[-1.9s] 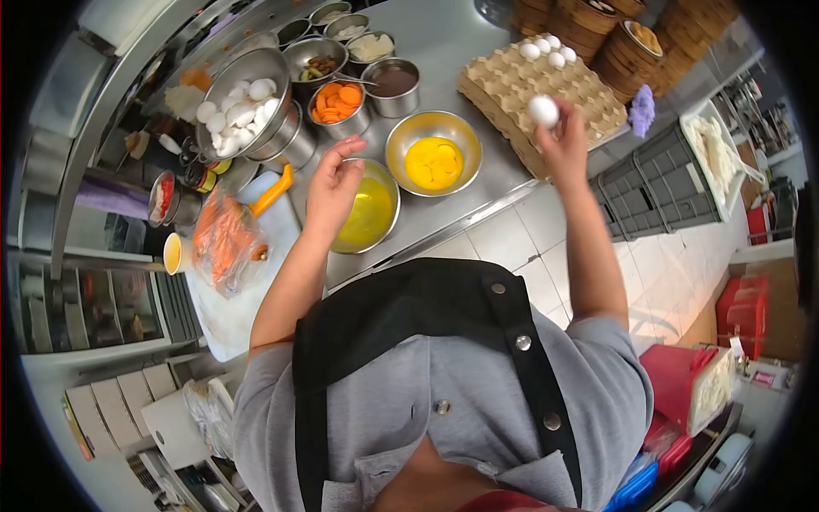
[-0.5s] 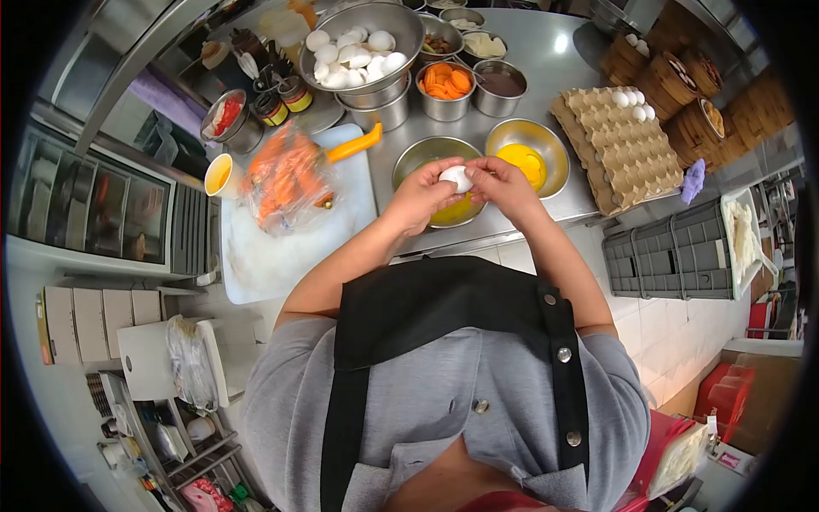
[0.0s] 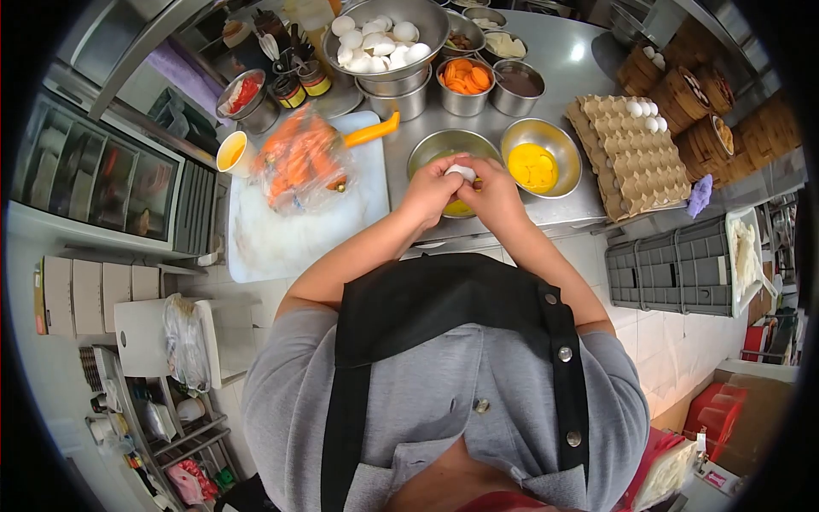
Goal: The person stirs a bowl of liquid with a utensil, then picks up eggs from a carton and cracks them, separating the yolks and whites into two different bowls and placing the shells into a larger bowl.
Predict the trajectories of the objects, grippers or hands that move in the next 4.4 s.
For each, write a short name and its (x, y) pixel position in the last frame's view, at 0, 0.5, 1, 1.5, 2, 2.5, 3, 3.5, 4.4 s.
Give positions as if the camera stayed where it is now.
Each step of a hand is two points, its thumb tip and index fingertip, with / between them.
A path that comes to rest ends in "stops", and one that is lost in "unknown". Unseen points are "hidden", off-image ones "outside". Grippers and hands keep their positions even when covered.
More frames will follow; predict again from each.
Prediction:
white egg: (461, 174) (467, 172) (482, 143) (474, 136) (460, 142) (480, 150) (483, 154) (568, 96) (475, 122)
left hand: (462, 178)/(470, 159) (458, 168)/(468, 159) (442, 159)/(442, 142) (455, 144)/(455, 124) (452, 143)/(453, 123) (463, 149)/(454, 124) (458, 149)/(448, 133) (449, 185)/(459, 154) (461, 102)/(478, 102)
right hand: (463, 182)/(462, 160) (475, 175)/(467, 157) (497, 149)/(492, 127) (490, 144)/(486, 118) (524, 129)/(526, 97) (494, 160)/(497, 142) (498, 161)/(496, 146) (593, 110)/(580, 92) (527, 154)/(528, 127)

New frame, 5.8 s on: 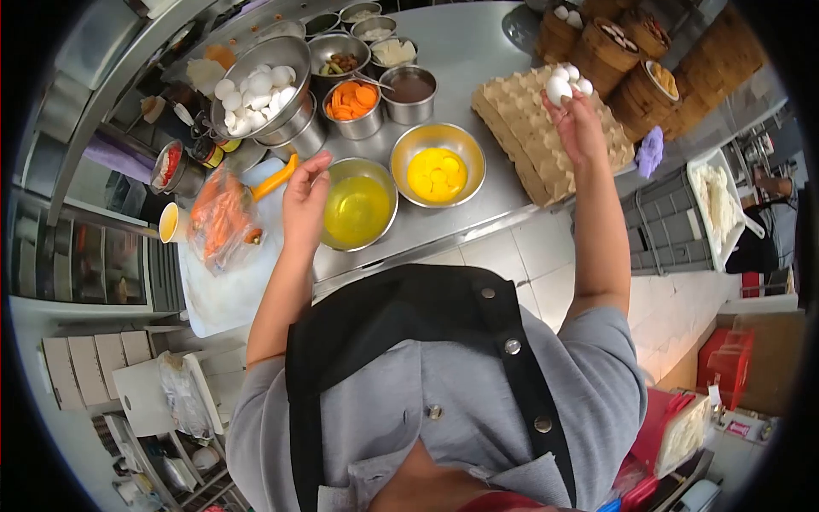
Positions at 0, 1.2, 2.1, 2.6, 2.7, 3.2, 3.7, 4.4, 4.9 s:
white egg: (558, 88) (406, 188) (367, 197) (362, 193) (361, 190) (365, 168) (350, 176) (348, 177) (355, 187)
left hand: (326, 175)/(328, 159) (397, 200)/(411, 173) (362, 204)/(372, 182) (341, 197)/(354, 183) (336, 194)/(349, 181) (326, 190)/(331, 165) (327, 191)/(335, 168) (317, 193)/(320, 165) (334, 196)/(329, 165)
right hand: (563, 99)/(562, 84) (411, 180)/(412, 178) (363, 211)/(357, 187) (370, 203)/(364, 180) (369, 198)/(364, 177) (367, 174)/(361, 152) (348, 177)/(344, 160) (354, 170)/(349, 157) (365, 192)/(362, 181)

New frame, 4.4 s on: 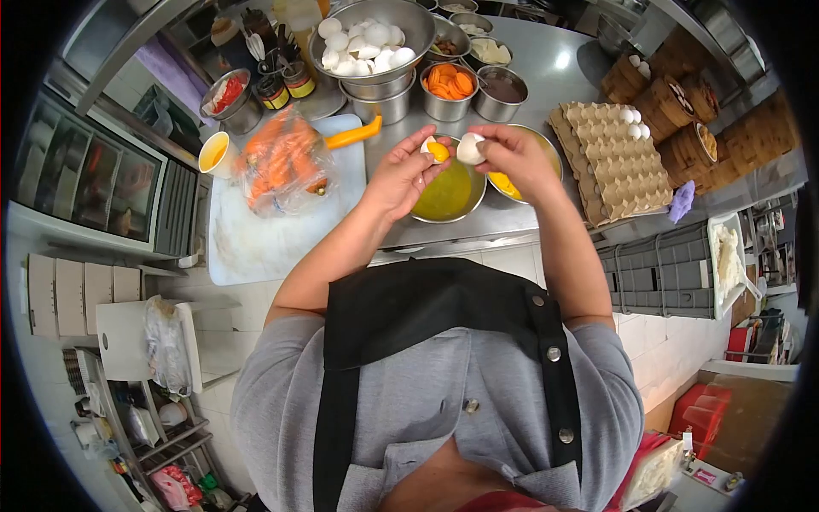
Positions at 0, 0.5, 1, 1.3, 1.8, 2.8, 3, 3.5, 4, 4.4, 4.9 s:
white egg: (454, 150) (456, 162) (484, 126) (511, 103) (424, 160) (354, 24) (379, 46) hidden hidden hidden hidden
white egg: (633, 132) (633, 132) (633, 132) (633, 132) (633, 132) (633, 132) (635, 128) (648, 128) (575, 225) (573, 222) (485, 180)
left hand: (432, 154)/(435, 130) (449, 163)/(445, 132) (441, 177)/(440, 151) (436, 187)/(436, 159) (431, 173)/(432, 145) (371, 24)/(361, 4) (387, 52)/(387, 29) (439, 127)/(448, 111) (462, 147)/(474, 136) (466, 158)/(478, 148) (478, 188)/(495, 159)
right hand: (483, 143)/(471, 130) (473, 168)/(466, 158) (510, 133)/(495, 117) (544, 107)/(521, 92) (545, 169)/(541, 147) (618, 129)/(622, 119) (636, 130)/(641, 124) (642, 127)/(656, 126) (571, 228)/(586, 216) (568, 226)/(582, 212) (501, 168)/(490, 166)

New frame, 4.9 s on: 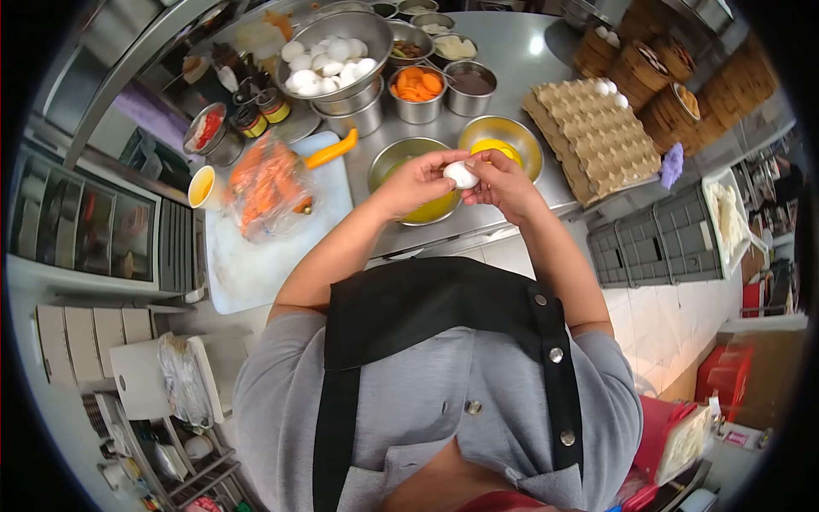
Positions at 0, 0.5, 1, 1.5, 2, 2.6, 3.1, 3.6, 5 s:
white egg: (461, 175) (422, 175) (422, 176) (434, 163) (426, 152) (406, 158) (431, 162) (441, 135) (425, 125)
left hand: (454, 184)/(467, 153) (422, 181)/(428, 161) (424, 182)/(431, 164) (400, 172)/(410, 158) (409, 166)/(411, 141) (407, 164)/(406, 137) (425, 167)/(414, 136) (423, 180)/(418, 163) (402, 107)/(426, 104)
right hand: (474, 161)/(465, 161) (427, 184)/(423, 164) (427, 187)/(421, 163) (448, 164)/(439, 149) (440, 158)/(428, 134) (466, 131)/(452, 102) (447, 175)/(443, 152) (457, 144)/(452, 120) (461, 146)/(464, 112)

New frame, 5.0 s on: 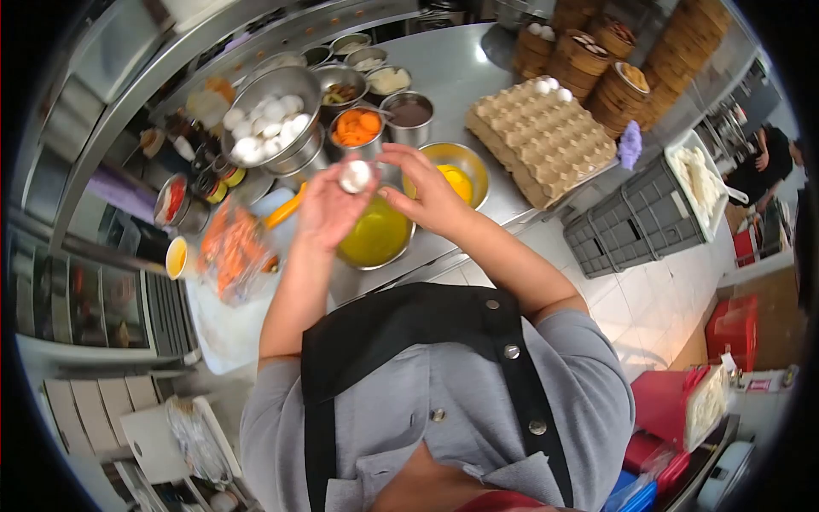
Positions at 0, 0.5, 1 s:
white egg: (356, 177) (249, 108) hidden
left hand: (330, 164)/(354, 155) (262, 115)/(246, 99) (315, 201)/(310, 183)
right hand: (391, 191)/(387, 158) (551, 92)/(543, 80) (549, 85)/(545, 73)

